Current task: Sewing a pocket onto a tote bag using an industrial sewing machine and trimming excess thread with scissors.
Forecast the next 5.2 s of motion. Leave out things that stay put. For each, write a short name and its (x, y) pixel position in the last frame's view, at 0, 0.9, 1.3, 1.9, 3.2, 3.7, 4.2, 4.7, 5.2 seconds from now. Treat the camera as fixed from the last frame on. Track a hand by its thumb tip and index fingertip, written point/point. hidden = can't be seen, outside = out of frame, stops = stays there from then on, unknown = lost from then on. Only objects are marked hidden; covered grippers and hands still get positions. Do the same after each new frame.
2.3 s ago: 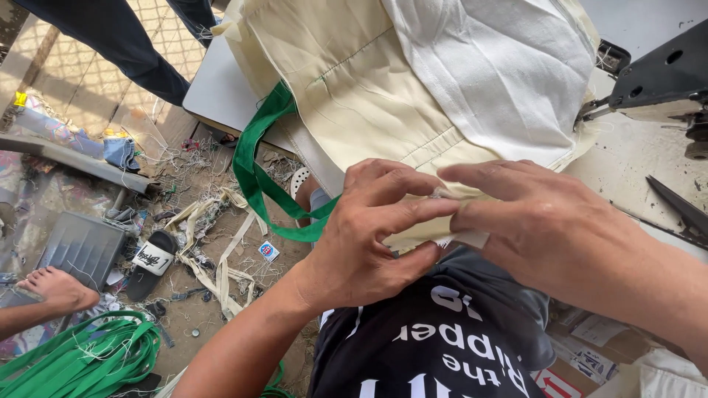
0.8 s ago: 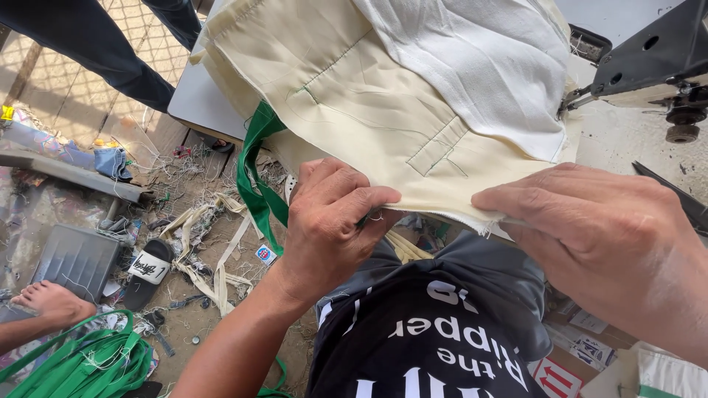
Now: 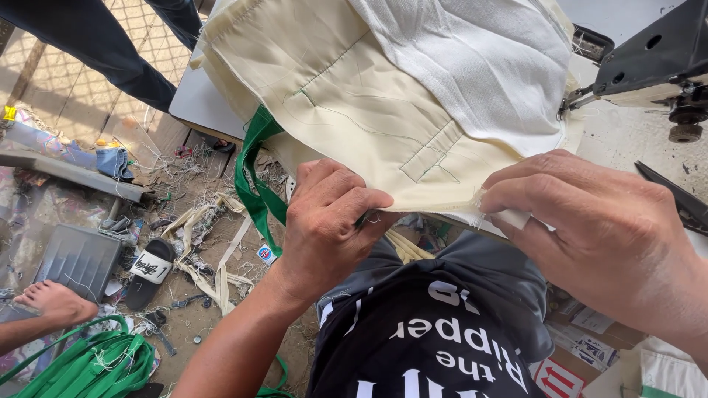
cream and white tote bag with green handles: (404, 83) (415, 90) (428, 121) (483, 128) (440, 131) (455, 132) (437, 133) (445, 132) (408, 129)
left hand: (403, 201)/(385, 207) (397, 220)/(390, 212) (414, 264)/(417, 270) (501, 189)/(520, 142) unknown
right hand: (505, 195)/(487, 211) (490, 254)/(480, 249) (471, 300)/(461, 301) (526, 310)/(521, 314) (496, 302)/(490, 300) (515, 321)/(505, 317) (501, 309)/(490, 311) (504, 313)/(494, 315) (502, 328)/(481, 320)

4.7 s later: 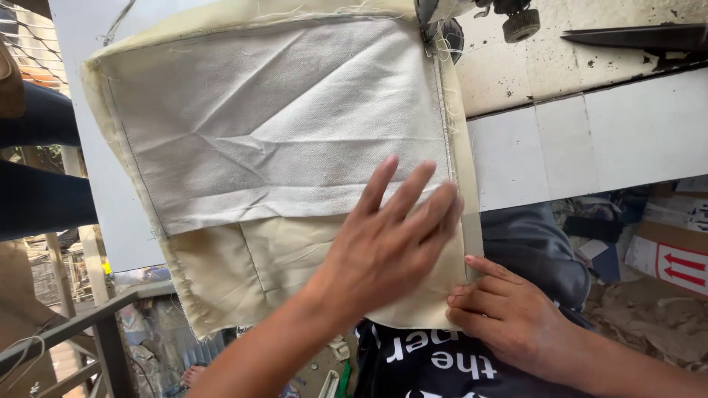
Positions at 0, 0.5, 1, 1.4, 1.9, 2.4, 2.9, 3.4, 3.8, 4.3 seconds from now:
cream and white tote bag with green handles: (288, 177) (277, 178) (278, 137) (273, 88) (276, 53) (278, 55) (270, 64) (281, 44) (281, 45) (279, 52)
left hand: (444, 214)/(454, 201) (425, 217)/(445, 191) (423, 179)/(442, 145) (421, 121)/(437, 86) (429, 158)/(423, 134) (410, 182)/(422, 164) (440, 165)/(445, 143) (445, 139)/(436, 108) (412, 115)/(421, 130) (437, 156)/(443, 136)
right hand: (457, 314)/(452, 317) (464, 329)/(449, 322) (451, 276)/(445, 276) (443, 221)/(435, 216) (435, 182)/(432, 185) (439, 177)/(432, 175) (445, 181)/(436, 183) (444, 123)/(440, 123) (452, 112)/(444, 116) (455, 168)/(449, 146)

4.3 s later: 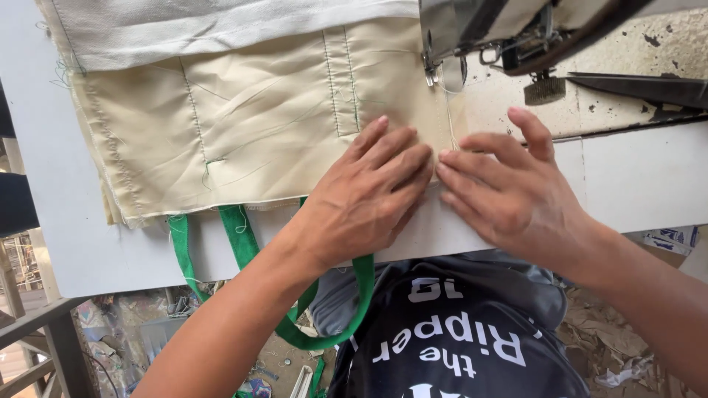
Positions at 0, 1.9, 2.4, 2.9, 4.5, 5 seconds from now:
cream and white tote bag with green handles: (249, 61) (218, 28) (167, 24) (76, 163) (180, 186) (195, 196)
large black scissors: (658, 91) (658, 91) (693, 100) hidden (630, 72) (630, 72)
left hand: (422, 187)/(429, 165) (399, 110)/(414, 65) (334, 37)/outside (292, 181)/(290, 136) (166, 140)/(137, 102) (30, 191)/(38, 206)

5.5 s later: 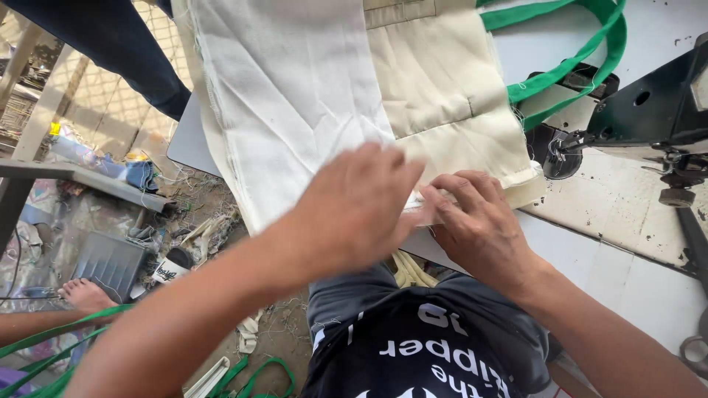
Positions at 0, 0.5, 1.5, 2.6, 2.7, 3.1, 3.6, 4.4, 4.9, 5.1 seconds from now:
cream and white tote bag with green handles: (365, 94) (353, 116) (354, 121) (357, 127) (357, 127) (357, 127) (357, 127) (357, 127) (356, 137) (351, 143)
large black scissors: (697, 249) (697, 249) (681, 240) (582, 253) (610, 262) (602, 240) (545, 265) (427, 279) (422, 220) (418, 216)
left hand: (425, 204)/(407, 169) (397, 282)/(390, 202) (380, 226)/(398, 231) (351, 309)/(358, 312) (281, 334)/(281, 338) (486, 275)/(446, 271) (419, 343)/(411, 345) (286, 344)/(275, 351) (283, 270)/(282, 262) (266, 268)/(268, 263)
right hand: (432, 206)/(424, 189) (458, 292)/(492, 227) (675, 254)/(663, 252) (534, 259)/(585, 266) (565, 261)/(625, 276) (518, 236)/(570, 240) (494, 271)/(557, 278) (396, 292)/(453, 295) (387, 229)/(435, 220) (386, 234)/(432, 224)

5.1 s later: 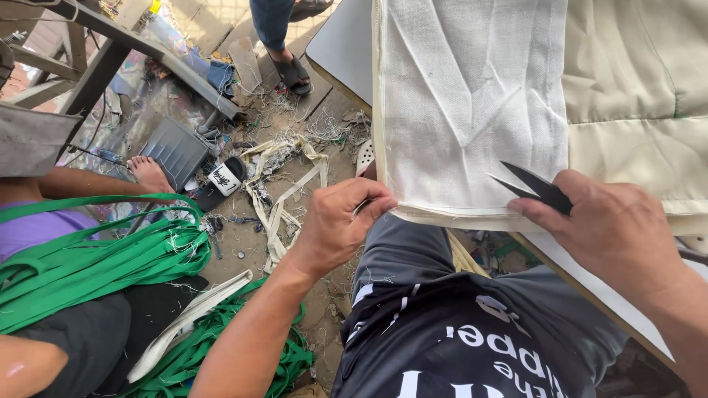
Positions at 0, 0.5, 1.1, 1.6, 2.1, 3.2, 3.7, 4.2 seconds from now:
cream and white tote bag with green handles: (537, 99) (534, 101) (530, 102) (540, 110) (534, 106) (588, 65) (560, 92) outside
large black scissors: (570, 206) (499, 238) (485, 230) (470, 234) (460, 233) outside stops
left hand: (394, 206)/(392, 202) (408, 201)/(400, 199) (383, 197)/(379, 195) (397, 195)/(396, 186) (365, 196)/(360, 198) (598, 191)/(558, 189) (469, 135)/(444, 145) outside
right hand: (513, 213)/(572, 219) (437, 236)/(493, 258) (446, 243)/(446, 239) (411, 235)/(460, 260) (423, 230)/(458, 252) (663, 251)/outside (701, 125)/outside outside

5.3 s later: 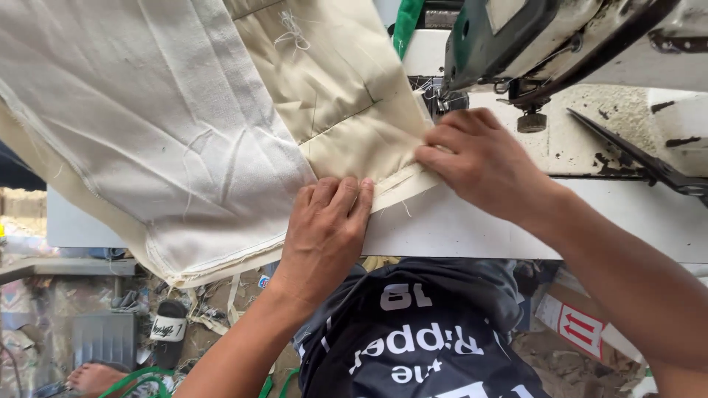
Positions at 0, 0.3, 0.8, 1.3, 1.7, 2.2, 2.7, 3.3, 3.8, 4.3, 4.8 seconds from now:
cream and white tote bag with green handles: (221, 116) (234, 127) (229, 131) (239, 136) (245, 134) (248, 135) (244, 133) (245, 128) (229, 112) (218, 167) (255, 183)
left hand: (351, 205)/(368, 181) (349, 205)/(367, 186) (356, 183)/(366, 190) (376, 189)/(370, 182) (372, 194)/(374, 191) (381, 194)/(370, 204) (373, 190)/(361, 203) (397, 185)/(401, 176) (387, 191)/(391, 191) (411, 200)/(420, 183) (437, 178)/(435, 166)
right hand: (425, 167)/(420, 153) (502, 170)/(496, 145) (415, 161)/(408, 158) (419, 176)/(411, 161) (429, 172)/(419, 167) (433, 170)/(433, 166) (429, 164)/(446, 166) (426, 165)/(453, 158) (458, 143)/(472, 163) (468, 193)/(499, 146) (453, 175)/(448, 125)

